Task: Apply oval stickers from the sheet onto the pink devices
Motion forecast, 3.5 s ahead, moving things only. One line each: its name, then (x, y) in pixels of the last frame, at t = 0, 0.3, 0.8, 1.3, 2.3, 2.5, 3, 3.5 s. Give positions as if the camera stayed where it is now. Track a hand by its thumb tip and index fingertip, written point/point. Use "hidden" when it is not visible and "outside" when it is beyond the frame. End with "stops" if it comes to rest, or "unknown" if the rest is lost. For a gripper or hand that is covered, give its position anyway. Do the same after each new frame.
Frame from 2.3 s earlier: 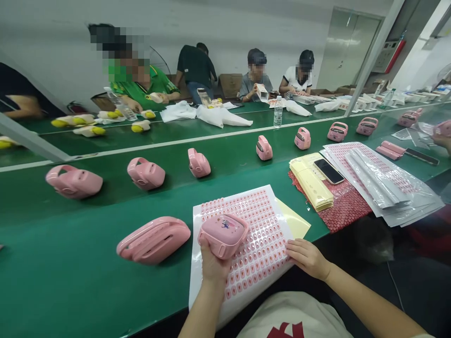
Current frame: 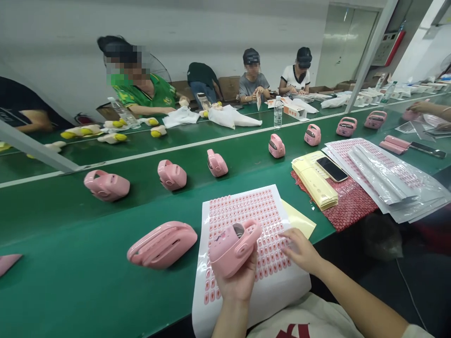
pink device with handle: (235, 248) (231, 249) (257, 259) (261, 264) (265, 260) (261, 260) (260, 239) (266, 240)
left hand: (221, 245)/(228, 231) (214, 250)/(223, 234) (260, 283)/(239, 243) (265, 286)/(249, 249) (269, 295)/(251, 241) (265, 303)/(248, 237) (255, 260)/(255, 226) (254, 249)/(259, 233)
right hand: (282, 247)/(277, 234) (287, 266)/(283, 259) (285, 234)/(287, 237) (262, 253)/(266, 257) (258, 232)/(250, 226) (266, 225)/(253, 226) (267, 214)/(260, 215) (271, 217)/(264, 214)

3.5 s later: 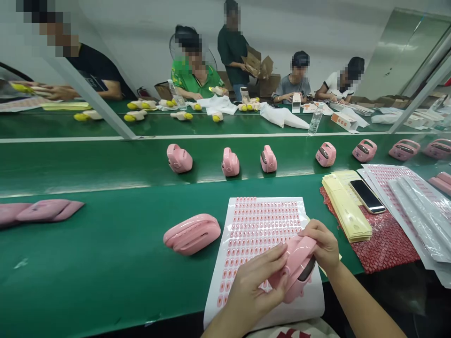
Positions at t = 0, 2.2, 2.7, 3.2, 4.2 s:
pink device with handle: (295, 266) (330, 159) stops
pink device with handle: (268, 159) (259, 225) (261, 234) (261, 233) (263, 227)
right hand: (304, 242)/(295, 236) (274, 205)/(275, 211) (330, 175)/(333, 174) (330, 175)/(332, 175) (267, 224)/(272, 230)

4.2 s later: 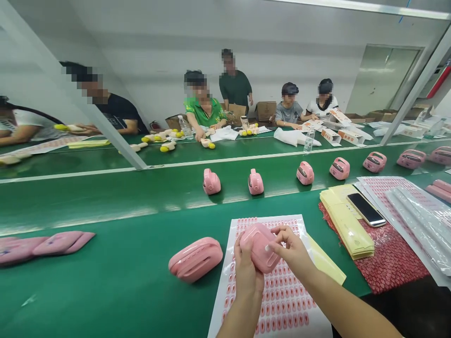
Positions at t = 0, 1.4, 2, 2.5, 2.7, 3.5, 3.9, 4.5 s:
pink device with handle: (259, 247) (245, 280) (249, 271) (264, 279) (273, 284) (274, 284) (256, 286) (274, 296)
left hand: (248, 235)/(247, 232) (226, 287)/(234, 265) (221, 271)/(235, 254) (240, 286)/(258, 258) (249, 289)/(269, 263) (256, 291)/(275, 261) (235, 291)/(250, 263) (276, 335)/(251, 271)
right hand: (267, 245)/(272, 250) (325, 191)/(326, 189) (309, 326)/(300, 310) (302, 282)/(304, 293) (285, 280)/(287, 290) (282, 285)/(290, 255) (301, 308)/(296, 287) (314, 291)/(315, 298)

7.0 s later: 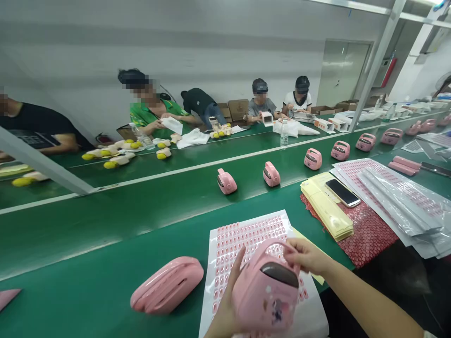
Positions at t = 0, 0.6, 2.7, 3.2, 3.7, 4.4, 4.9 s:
pink device with handle: (268, 289) (250, 176) (283, 174) stops
pink device with handle: (226, 181) (226, 181) (252, 181) (250, 225) (249, 259) stops
right hand: (283, 256)/(291, 256) (252, 174)/(255, 176) (260, 184)/(263, 180) (278, 224)/(279, 210) (305, 180)/(307, 177) (277, 225)/(281, 229) (256, 256)/(260, 259)

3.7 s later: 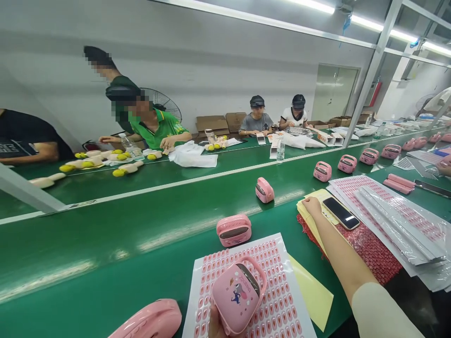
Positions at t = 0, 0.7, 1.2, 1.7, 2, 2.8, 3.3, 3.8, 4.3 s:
pink device with handle: (239, 294) (235, 295) (234, 305) (236, 302) (234, 305) outside outside outside outside
left hand: (207, 307)/(225, 283) (215, 285)/(224, 273) (221, 291)/(216, 282) (226, 290)/(218, 284) (208, 300)/(222, 284) outside/(211, 312) outside/(237, 325) outside/(244, 315) outside/(250, 314)
right hand: (301, 197)/(303, 195) (271, 259)/(277, 263) (246, 300)/(251, 303) (252, 301)/(253, 309) (287, 265)/(287, 270) outside outside outside outside/(264, 302)

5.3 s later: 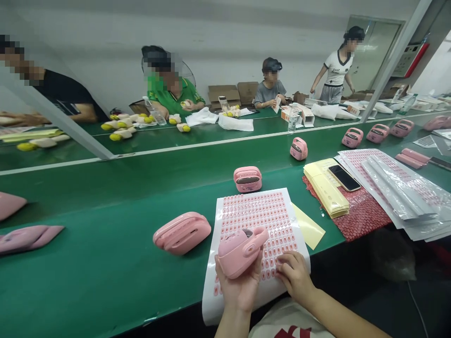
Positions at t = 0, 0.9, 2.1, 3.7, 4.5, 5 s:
pink device with handle: (242, 251) (272, 271) (277, 271) (274, 149) stops
yellow sticker sheet: (326, 188) (326, 188) (326, 188) (320, 177) (334, 179) (323, 194)
left hand: (222, 258)/(238, 237) (275, 303)/(266, 250) (274, 293)/(269, 259) (270, 222)/(270, 226) (271, 218)/(271, 221) (269, 219)/(270, 221)
right hand: (278, 272)/(275, 276) (269, 256)/(275, 259) (275, 260)/(266, 245) (307, 174)/(307, 168) (353, 175)/(351, 179) (335, 211)/(335, 214)

